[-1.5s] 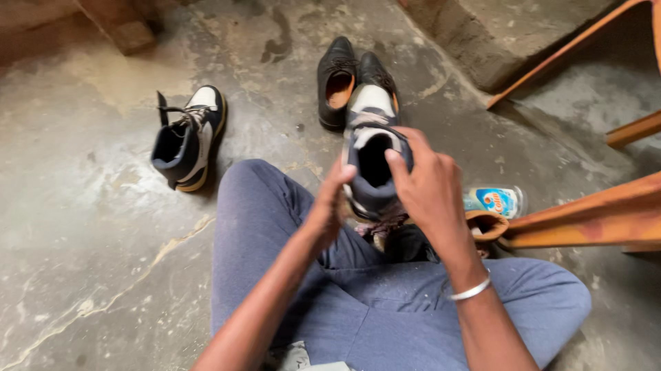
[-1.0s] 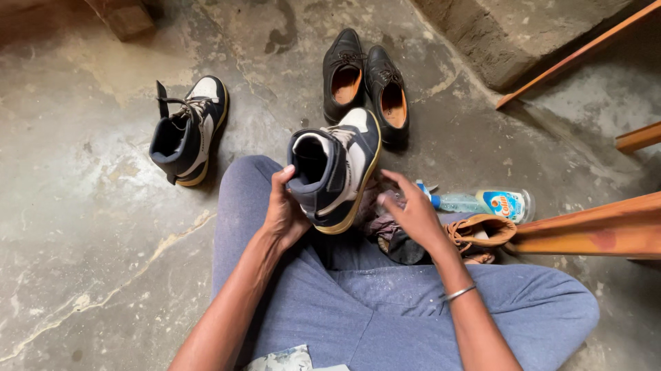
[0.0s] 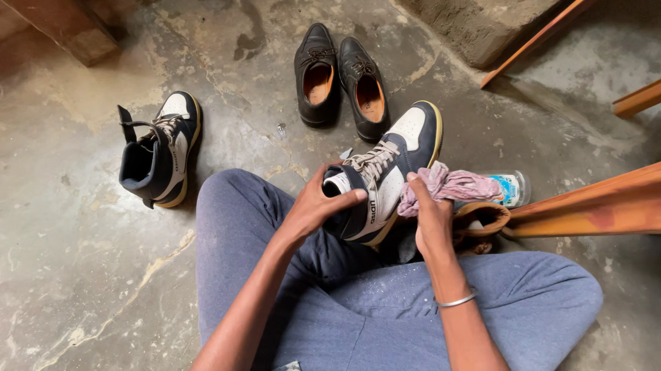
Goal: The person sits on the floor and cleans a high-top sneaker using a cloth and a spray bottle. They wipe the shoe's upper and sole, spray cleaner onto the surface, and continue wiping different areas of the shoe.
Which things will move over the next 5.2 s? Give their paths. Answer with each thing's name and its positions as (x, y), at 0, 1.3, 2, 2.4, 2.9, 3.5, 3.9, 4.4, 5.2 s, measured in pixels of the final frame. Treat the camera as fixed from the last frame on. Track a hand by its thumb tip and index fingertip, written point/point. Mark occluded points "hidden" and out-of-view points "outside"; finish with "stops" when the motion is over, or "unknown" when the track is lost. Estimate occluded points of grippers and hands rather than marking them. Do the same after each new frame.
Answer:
navy and white high-top sneaker: (387, 175) (399, 204) (215, 99) (250, 121) stops
pink checked cloth: (452, 187) (371, 175) (328, 166) (366, 167) stops
small white glue tube: (346, 154) (346, 154) (346, 154) (347, 160) (371, 169) (373, 162) (353, 168) (357, 168) (358, 162)
tiny white glue cap: hidden (307, 174) (307, 174) (307, 174) (318, 165) (332, 155) (338, 155) (337, 157) (343, 158)
left hand: (354, 196)/(340, 171) (352, 212)/(361, 199) (195, 95)/(166, 81) (259, 122)/(216, 103) (317, 184)/(317, 169) (329, 151)/(337, 150) (337, 153)/(344, 156) (337, 155)/(347, 152) (337, 157)/(344, 157)
right hand: (412, 182)/(415, 174) (417, 189)/(413, 179) (381, 189)/(390, 143) (340, 160)/(354, 163) (373, 173)/(375, 171) (375, 167)/(372, 161) (357, 175)/(357, 169) (358, 171)/(358, 169) (359, 165)/(358, 163)

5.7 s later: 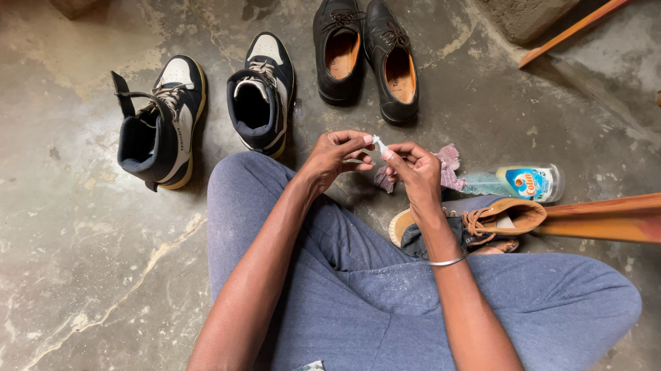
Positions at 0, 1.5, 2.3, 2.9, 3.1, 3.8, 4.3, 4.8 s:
small white glue tube: (383, 148) (395, 150) (389, 155) (390, 148) (418, 138) (496, 53) (505, 44) (493, 35)
tiny white glue cap: (376, 139) (398, 138) (390, 143) (393, 139) (422, 127) (502, 45) (513, 36) (499, 27)
left hand: (366, 137)/(372, 141) (387, 171)/(389, 127) (384, 164)/(386, 135) (385, 161)/(384, 133) (384, 152)/(376, 116) (387, 143)/(385, 126) (385, 142)/(383, 135) (369, 151)/(374, 143)
right hand: (387, 154)/(387, 149) (394, 153)/(399, 132) (394, 165)/(393, 137) (397, 157)/(397, 131) (418, 146)/(424, 122) (501, 53)/(503, 50) (508, 43)/(511, 40) (503, 39)/(488, 59)

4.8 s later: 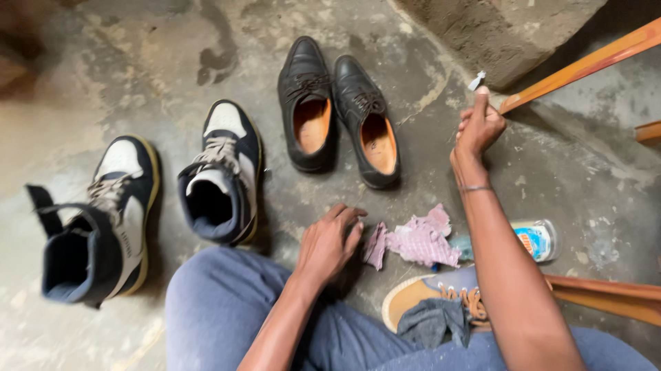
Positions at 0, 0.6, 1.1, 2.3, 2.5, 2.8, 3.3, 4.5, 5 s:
navy and white high-top sneaker: (221, 173) (221, 173) (346, 145) (407, 257) (406, 252) (405, 229) (389, 240) (387, 244) (389, 246)
left hand: (358, 226)/(362, 216) (339, 238)/(333, 229) (349, 243)/(342, 235) (311, 222)/(320, 200) (314, 219)/(320, 197) (325, 230)/(310, 184) (334, 238)/(314, 188) (325, 230)/(311, 186) (331, 237)/(310, 186)
right hand: (480, 94)/(466, 112) (209, 196)/(259, 183) (403, 186)/(393, 173) (464, 237)/(454, 224) (462, 239)/(450, 230) (460, 232)/(446, 225) (439, 249)/(427, 241) stops

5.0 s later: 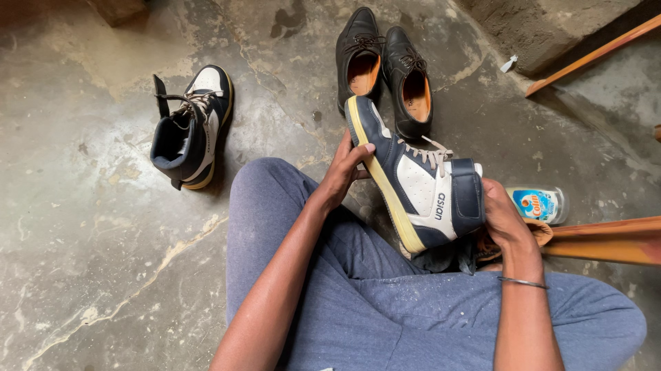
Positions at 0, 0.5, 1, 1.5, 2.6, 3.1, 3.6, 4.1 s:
navy and white high-top sneaker: (416, 183) (413, 182) (415, 175) (388, 157) (364, 148) (408, 143) (373, 141) (393, 151)
pink checked cloth: (387, 188) (387, 188) (387, 188) (387, 188) (379, 142) (407, 176) (427, 202) (453, 202)
left hand: (371, 147)/(356, 118) (362, 137)/(358, 123) (374, 144)/(367, 124) (374, 139)/(383, 149) (342, 138)/(370, 137) (352, 132)/(365, 131) (382, 164)/(376, 151) (391, 181)/(389, 161)
right hand: (465, 183)/(453, 185) (464, 184)/(452, 186) (465, 178)/(453, 177) (419, 184)/(420, 182) (380, 200)/(397, 154) (443, 186)/(438, 159) (445, 169)/(429, 155) (433, 187)/(436, 153)

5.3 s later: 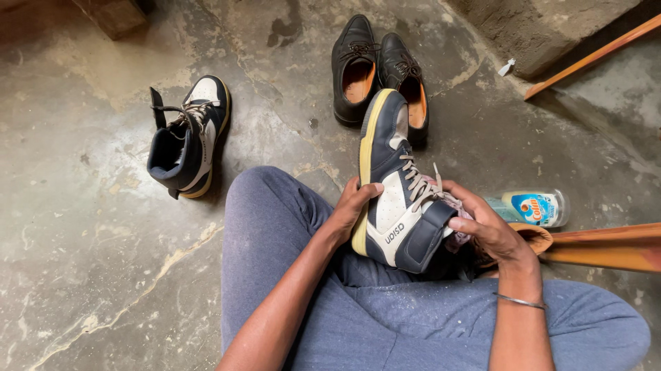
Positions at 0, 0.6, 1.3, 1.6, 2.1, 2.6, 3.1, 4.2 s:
navy and white high-top sneaker: (398, 191) (403, 192) (421, 177) (417, 172) (415, 167) (427, 164) (398, 154) (390, 154)
pink checked cloth: (452, 211) (461, 222) hidden hidden hidden hidden (484, 163) (396, 175)
left hand: (380, 188)/(386, 182) (385, 185)/(390, 179) (408, 197)/(409, 196) (402, 200)/(408, 196) (402, 200)/(399, 190) (408, 204)/(406, 188) (393, 189)/(384, 176) (369, 179)/(362, 172)
right hand: (455, 223)/(429, 188) (443, 231)/(433, 186) (459, 193)/(453, 173) (462, 203)/(446, 191) (456, 203)/(442, 184) (456, 196)/(448, 180) (490, 178)/(506, 156) (398, 199)/(403, 191)

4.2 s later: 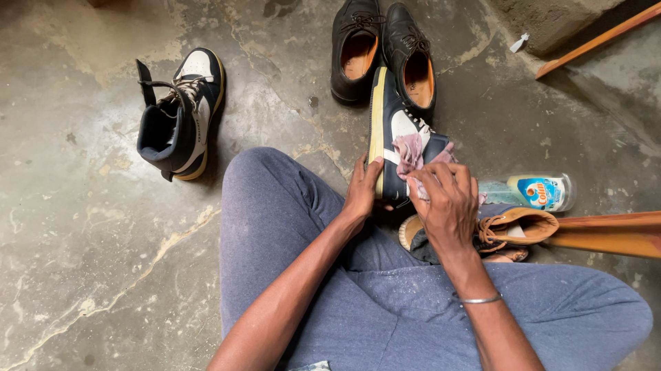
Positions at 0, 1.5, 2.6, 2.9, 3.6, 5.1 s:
navy and white high-top sneaker: (401, 134) (403, 134) (395, 114) (393, 114) (392, 119) (394, 134)
pink checked cloth: (421, 158) (477, 182) (523, 143) (480, 146) stops
Colin spray bottle with blue nozzle: (519, 193) (519, 193) (519, 193) (530, 188) (515, 183) (473, 211)
left hand: (378, 160)/(369, 152) (376, 155)/(373, 149) (370, 150)/(353, 130) (368, 148)/(352, 129) (370, 151)/(352, 132) (377, 158)/(357, 146)
right hand: (409, 182)/(415, 174) (465, 173)/(472, 167) (483, 175)/(476, 160) (465, 200)/(465, 171) (591, 183)/(575, 150) (403, 153)/(433, 181)

